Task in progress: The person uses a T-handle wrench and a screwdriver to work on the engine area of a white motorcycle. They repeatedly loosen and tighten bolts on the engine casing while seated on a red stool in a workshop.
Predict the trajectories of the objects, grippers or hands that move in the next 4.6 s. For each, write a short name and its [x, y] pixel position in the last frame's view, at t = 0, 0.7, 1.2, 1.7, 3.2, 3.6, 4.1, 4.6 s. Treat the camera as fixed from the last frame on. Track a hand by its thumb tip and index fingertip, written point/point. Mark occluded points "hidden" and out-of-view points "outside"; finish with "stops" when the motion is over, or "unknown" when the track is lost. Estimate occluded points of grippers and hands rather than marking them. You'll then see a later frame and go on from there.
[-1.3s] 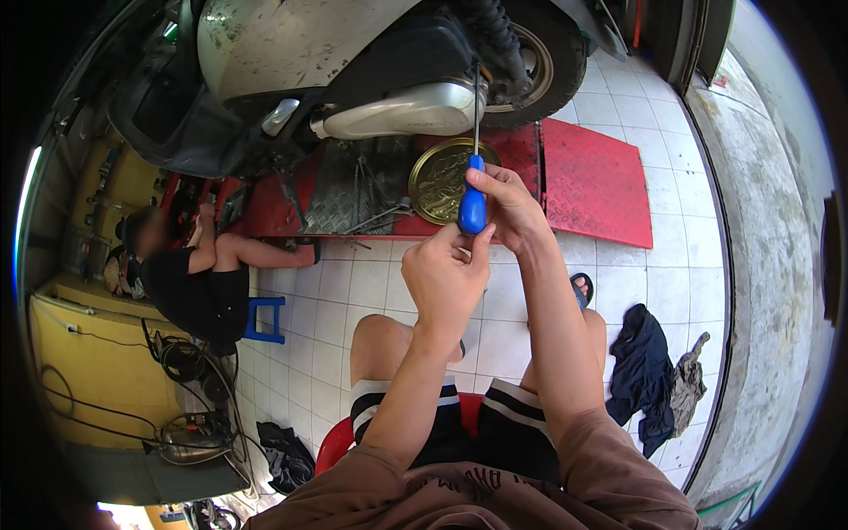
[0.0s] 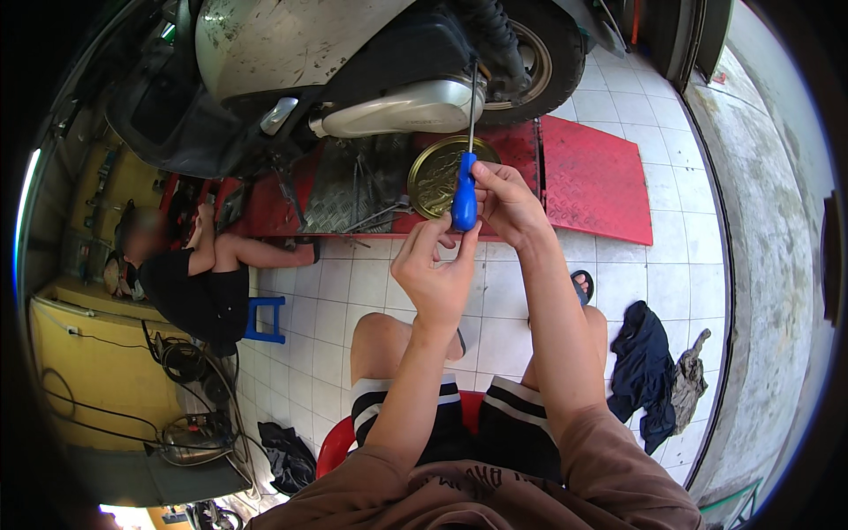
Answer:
blue-handled screwdriver: [469, 155] [463, 157] [466, 153] [475, 157] [478, 153] [481, 154] [533, 183] [533, 208]
left hand: [471, 226]/[451, 222] [443, 214]/[473, 217] [438, 207]/[475, 215] [488, 221]/[467, 231] [456, 210]/[488, 220] [468, 211]/[497, 227] [452, 239]/[440, 236] [468, 225]/[464, 215]
right hand: [476, 162]/[463, 174] [471, 165]/[449, 164] [479, 162]/[454, 165] [473, 164]/[467, 170] [490, 156]/[466, 158] [491, 157]/[470, 160] [538, 199]/[537, 195] [551, 220]/[545, 218]

